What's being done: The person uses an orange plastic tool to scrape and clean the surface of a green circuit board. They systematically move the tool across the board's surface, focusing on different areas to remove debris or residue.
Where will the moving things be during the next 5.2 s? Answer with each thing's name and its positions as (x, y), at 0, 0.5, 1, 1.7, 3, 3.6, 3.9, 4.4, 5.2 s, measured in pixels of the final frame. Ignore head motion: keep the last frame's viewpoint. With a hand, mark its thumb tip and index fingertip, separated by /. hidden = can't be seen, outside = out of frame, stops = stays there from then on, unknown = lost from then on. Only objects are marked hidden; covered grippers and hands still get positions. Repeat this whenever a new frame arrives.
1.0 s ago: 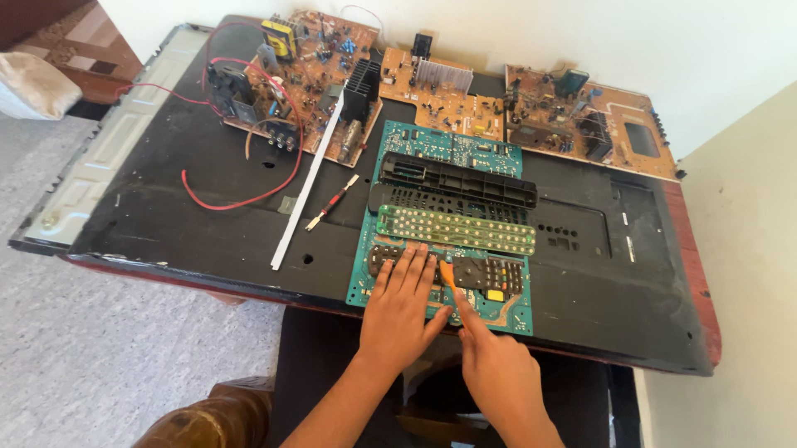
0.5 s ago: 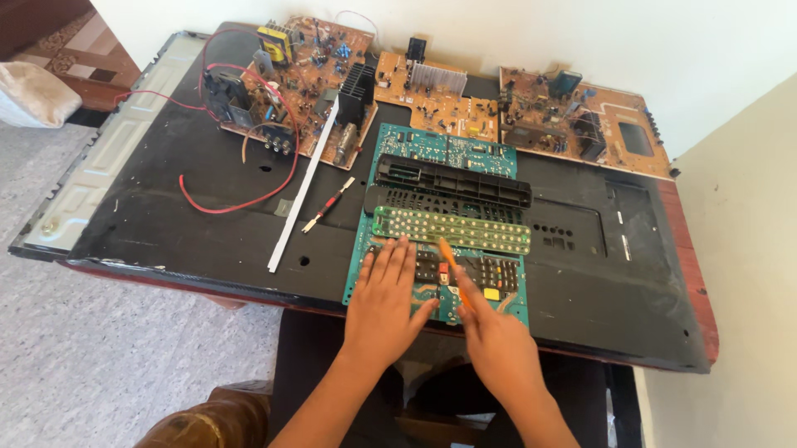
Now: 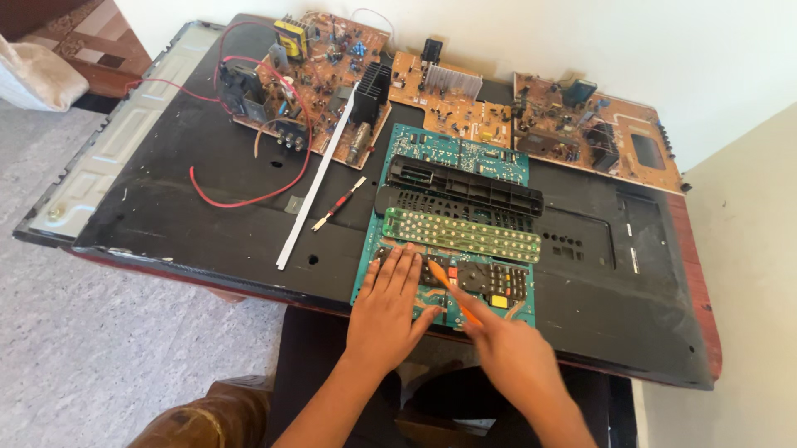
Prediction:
orange plastic toothbrush-like tool: (460, 301) (489, 279) (481, 281) (474, 281) (466, 287) (484, 292) (471, 300) (465, 305) (463, 293)
right hand: (468, 327)/(455, 281) (511, 289)/(479, 270) (508, 294)/(473, 269) (493, 297)/(465, 269) (497, 305)/(460, 278) (509, 305)/(472, 280) (496, 316)/(465, 289) (489, 320)/(458, 298) (481, 337)/(467, 287)

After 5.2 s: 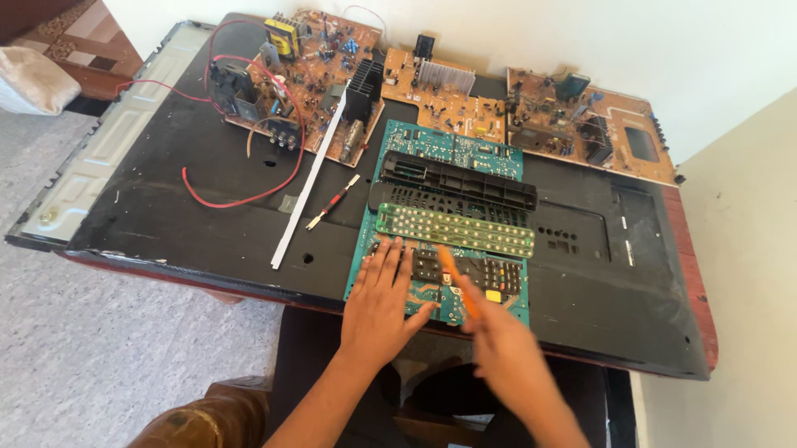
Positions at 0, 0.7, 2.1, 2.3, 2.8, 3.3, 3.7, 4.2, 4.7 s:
orange plastic toothbrush-like tool: (461, 289) (429, 285) (433, 289) (432, 280) (431, 280) (432, 271) (482, 292) (471, 287) (461, 289)
right hand: (479, 332)/(464, 283) (443, 330)/(436, 280) (448, 338)/(441, 282) (441, 318)/(439, 274) (438, 318)/(438, 278) (437, 304)/(439, 267) (503, 323)/(484, 284) (491, 318)/(475, 282) (488, 312)/(465, 285)

